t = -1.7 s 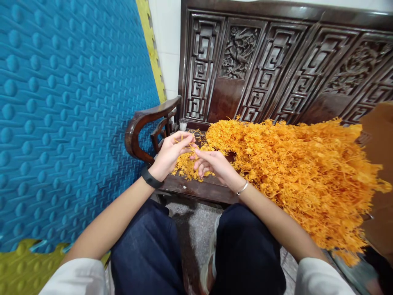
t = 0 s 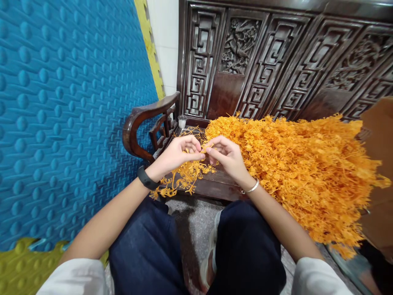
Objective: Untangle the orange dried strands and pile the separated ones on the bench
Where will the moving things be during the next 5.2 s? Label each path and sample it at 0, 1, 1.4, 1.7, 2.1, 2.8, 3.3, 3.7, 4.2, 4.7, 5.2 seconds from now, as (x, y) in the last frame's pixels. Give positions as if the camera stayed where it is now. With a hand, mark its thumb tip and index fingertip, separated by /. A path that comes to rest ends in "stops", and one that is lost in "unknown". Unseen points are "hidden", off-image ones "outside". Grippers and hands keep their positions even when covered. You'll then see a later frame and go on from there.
tangled orange strand bunch: (183, 175) (184, 174) (186, 174) (185, 176) (187, 177) (193, 177) (188, 169) (185, 165) (193, 161) (189, 163) (195, 163)
left hand: (208, 157)/(201, 152) (210, 152)/(210, 154) (210, 149)/(211, 151) (210, 148)/(211, 149) (211, 147)/(212, 148) (213, 151)/(217, 144) (201, 134)/(202, 134) (193, 134)/(199, 127) (199, 138)/(198, 118) (197, 140)/(192, 118) (191, 140)/(182, 118)
right hand: (206, 149)/(209, 150) (209, 146)/(212, 146) (211, 144)/(212, 144) (211, 143)/(213, 144) (211, 142)/(215, 146) (222, 126)/(224, 134) (205, 158)/(207, 157) (204, 162)/(205, 158) (209, 138)/(201, 144) (195, 158)/(197, 155) (207, 148)/(210, 147)

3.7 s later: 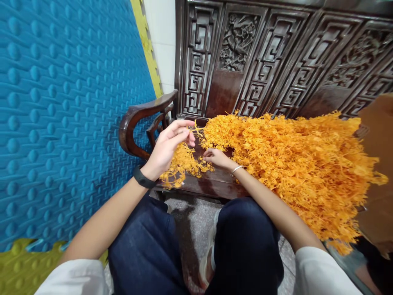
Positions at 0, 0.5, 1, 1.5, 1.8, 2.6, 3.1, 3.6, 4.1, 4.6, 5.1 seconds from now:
tangled orange strand bunch: (182, 164) (190, 160) (187, 162) (193, 162) (193, 160) (191, 170) (193, 165) (196, 168) (192, 175) (195, 177) (192, 174)
left hand: (190, 133)/(196, 126) (196, 136)/(195, 116) (194, 138)/(189, 117) (188, 139)/(179, 117) (191, 137)/(194, 127) (200, 159)/(195, 159) (198, 147)/(197, 151) (201, 149)/(202, 148) (198, 150)/(201, 151) (205, 155)/(200, 156) (202, 149)/(203, 146)
right hand: (203, 160)/(204, 157) (206, 137)/(199, 143) (192, 157)/(194, 154) (204, 147)/(208, 146) (200, 150)/(199, 149) (201, 149)/(200, 149) (200, 153)/(196, 146) (204, 148)/(205, 147) (206, 151)/(204, 150) (206, 152)/(204, 153) (212, 146)/(207, 142)

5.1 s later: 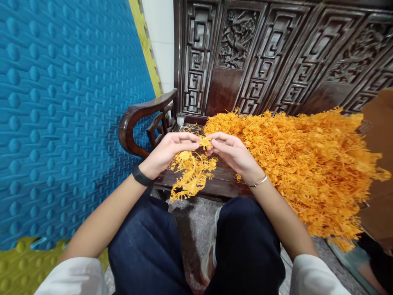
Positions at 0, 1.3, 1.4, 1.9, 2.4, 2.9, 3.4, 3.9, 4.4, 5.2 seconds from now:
tangled orange strand bunch: (192, 172) (202, 176) (202, 177) (199, 186) (200, 181) (202, 186) (200, 189) (196, 196) (191, 199) (186, 202)
left hand: (202, 147)/(202, 143) (208, 151)/(205, 152) (209, 152)/(205, 151) (210, 157)/(204, 160) (215, 157)/(210, 151) (211, 159)/(208, 159) (212, 163)/(207, 164) (212, 164)/(206, 163) (209, 167)/(203, 165) (205, 167)/(199, 167)
right hand: (211, 143)/(206, 140) (207, 150)/(211, 150) (208, 148)/(211, 148) (207, 150)/(208, 155) (214, 145)/(214, 149) (212, 154)/(213, 156) (211, 159)/(211, 160) (210, 155)/(211, 161) (207, 156)/(209, 164) (205, 157)/(206, 167)

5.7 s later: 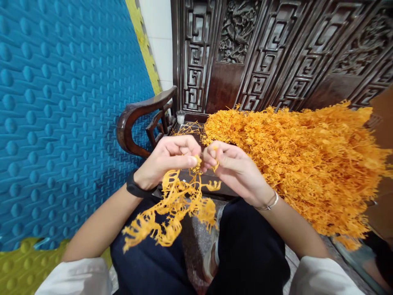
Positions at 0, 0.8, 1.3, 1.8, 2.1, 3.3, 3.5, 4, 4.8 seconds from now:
tangled orange strand bunch: (175, 205) (186, 168) (184, 166) (191, 155) (189, 159) (200, 165) (199, 159) (199, 170) (203, 168)
left hand: (203, 160)/(195, 160) (186, 142)/(182, 145) (187, 142)/(182, 143) (184, 138)/(185, 136) (189, 138)/(190, 133) (204, 148)/(203, 151) (202, 145)/(202, 147) (206, 150)/(203, 154) (208, 150)/(204, 154)
right hand: (213, 151)/(213, 160) (215, 135)/(210, 141) (216, 140)/(213, 145) (213, 135)/(209, 136) (194, 152)/(199, 148) (205, 147)/(205, 131) (203, 150)/(201, 138) (206, 150)/(210, 149) (206, 146)/(208, 150)

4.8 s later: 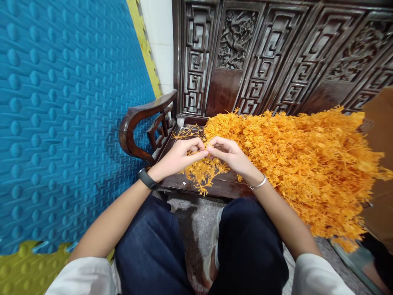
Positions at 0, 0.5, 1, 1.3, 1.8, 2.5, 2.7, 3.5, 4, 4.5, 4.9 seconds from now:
tangled orange strand bunch: (203, 170) (203, 173) (198, 180) (192, 167) (195, 174) (185, 158) (187, 159) (193, 159) (200, 162) (194, 165) (191, 169)
left hand: (208, 152)/(204, 157) (211, 152)/(207, 155) (211, 153)/(202, 162) (205, 150)/(201, 158) (199, 147)/(193, 156) (184, 135)/(188, 138) (186, 135)/(190, 138) (197, 143)/(197, 148) (210, 142)/(215, 138) (207, 154)/(206, 150) (206, 153)/(199, 150)
right hand: (206, 149)/(208, 153) (213, 149)/(212, 152) (213, 146)/(217, 151) (206, 143)/(210, 147) (225, 132)/(226, 136) (210, 152)/(209, 149) (212, 146)/(212, 144) (221, 132)/(220, 132) (211, 140)/(209, 133) (201, 149)/(202, 145) (203, 148)/(203, 133)

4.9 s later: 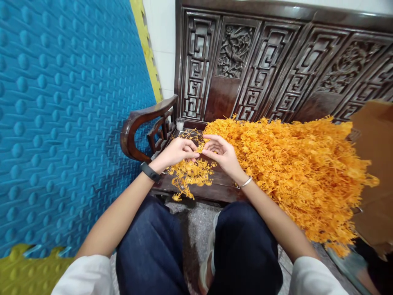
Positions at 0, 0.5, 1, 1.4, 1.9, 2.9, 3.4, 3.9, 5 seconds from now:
tangled orange strand bunch: (190, 173) (192, 173) (194, 170) (195, 170) (197, 167) (189, 165) (188, 161) (185, 158) (184, 158)
left hand: (205, 157)/(199, 154) (205, 157)/(197, 155) (206, 152)/(204, 157) (208, 149)/(208, 154) (209, 146)/(208, 151) (197, 140)/(196, 143) (191, 135)/(190, 137) (182, 131)/(182, 133) (183, 128)/(181, 131)
right hand: (203, 153)/(203, 138) (202, 154)/(205, 153) (205, 149)/(208, 150) (210, 146)/(212, 147) (211, 143)/(212, 144) (214, 154)/(217, 152) (216, 151)/(214, 145) (214, 165)/(214, 163) (216, 143)/(212, 136)

